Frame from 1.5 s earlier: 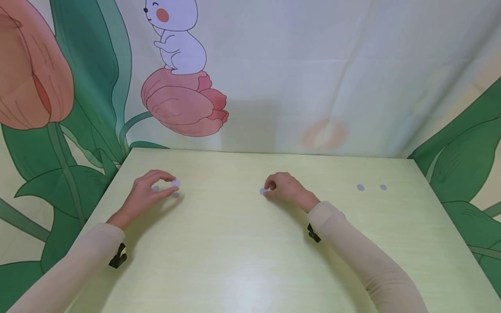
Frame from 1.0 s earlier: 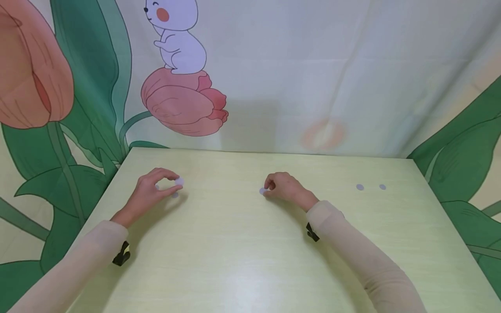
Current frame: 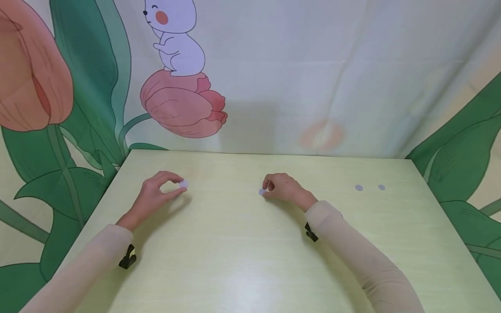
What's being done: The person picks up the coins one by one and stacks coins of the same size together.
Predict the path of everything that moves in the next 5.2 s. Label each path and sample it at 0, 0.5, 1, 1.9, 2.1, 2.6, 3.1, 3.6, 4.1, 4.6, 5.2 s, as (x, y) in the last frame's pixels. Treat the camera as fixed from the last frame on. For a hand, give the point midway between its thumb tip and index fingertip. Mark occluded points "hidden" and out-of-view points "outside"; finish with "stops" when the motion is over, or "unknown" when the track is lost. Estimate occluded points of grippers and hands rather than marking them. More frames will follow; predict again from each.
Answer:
silver coin: (183, 184) (190, 184) (198, 183) (205, 181) (208, 180) (219, 179) (227, 178) (231, 177) (236, 175) (242, 173) (249, 173)
left hand: (186, 183) (192, 183) (199, 181) (205, 180) (208, 179) (217, 178) (224, 177) (227, 176) (233, 174) (238, 173) (244, 173)

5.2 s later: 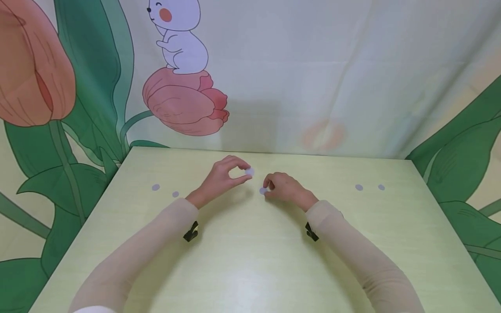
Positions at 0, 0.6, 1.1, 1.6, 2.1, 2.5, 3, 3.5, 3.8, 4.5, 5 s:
silver coin: (250, 172) (256, 177) (258, 180) (260, 185) (261, 187) (262, 188) stops
left hand: (245, 172) (251, 176) (253, 178) (254, 183) (255, 185) stops

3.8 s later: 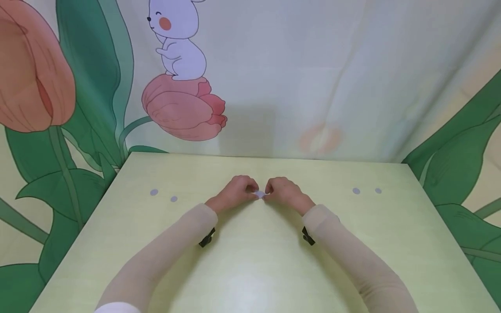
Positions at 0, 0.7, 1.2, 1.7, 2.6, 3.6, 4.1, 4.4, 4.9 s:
right hand: (259, 191) (259, 192) (260, 193) (259, 193) (259, 194) (293, 196) (306, 197) (311, 197) (317, 193)

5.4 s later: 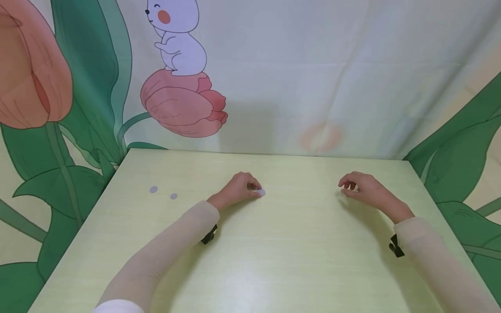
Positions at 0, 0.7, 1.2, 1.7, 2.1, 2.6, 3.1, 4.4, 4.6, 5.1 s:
right hand: (326, 186) (341, 180) (344, 184) (343, 183) (342, 185) (338, 184) (337, 184) (339, 185) (339, 183) (333, 180)

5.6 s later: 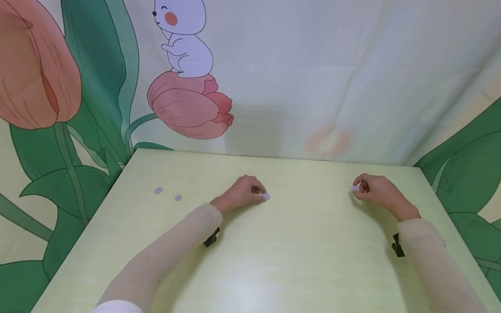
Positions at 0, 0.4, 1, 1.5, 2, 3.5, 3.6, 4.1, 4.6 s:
silver coin: (355, 188) (352, 188) (345, 188) (341, 188) (342, 188) (331, 192) (330, 192) (323, 192) (317, 194)
right hand: (338, 187) (335, 187) (330, 186) (326, 186) (327, 187) (318, 190) (317, 189) (310, 190) (304, 191)

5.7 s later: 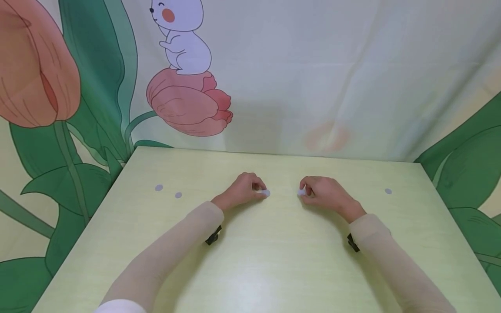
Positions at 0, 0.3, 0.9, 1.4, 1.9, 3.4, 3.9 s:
silver coin: (301, 192) (298, 192) (288, 193) (286, 188) (280, 191) stops
right hand: (292, 189) (288, 189) (280, 190) (278, 187) (273, 188) stops

